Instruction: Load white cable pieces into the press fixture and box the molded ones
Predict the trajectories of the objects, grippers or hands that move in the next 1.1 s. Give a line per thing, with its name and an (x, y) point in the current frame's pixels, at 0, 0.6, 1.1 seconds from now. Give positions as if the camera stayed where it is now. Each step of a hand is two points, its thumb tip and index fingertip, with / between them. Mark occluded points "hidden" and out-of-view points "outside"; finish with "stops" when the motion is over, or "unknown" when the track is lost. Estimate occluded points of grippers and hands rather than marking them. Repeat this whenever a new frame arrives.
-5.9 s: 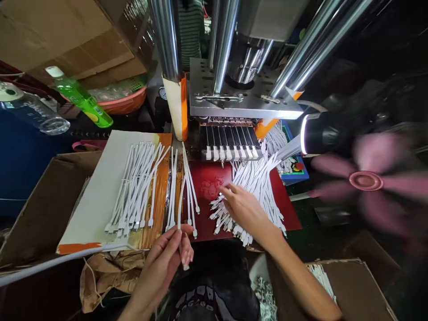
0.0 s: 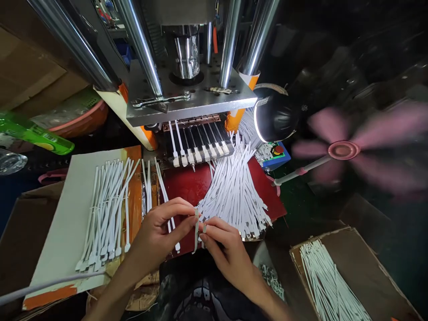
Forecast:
pair of short white cables: (199, 230) (190, 224) (193, 149)
left hand: (197, 215)/(198, 221) (191, 212)/(192, 220) (175, 132)/(176, 134)
right hand: (201, 232)/(193, 244) (187, 228)/(189, 235) (188, 153)/(203, 160)

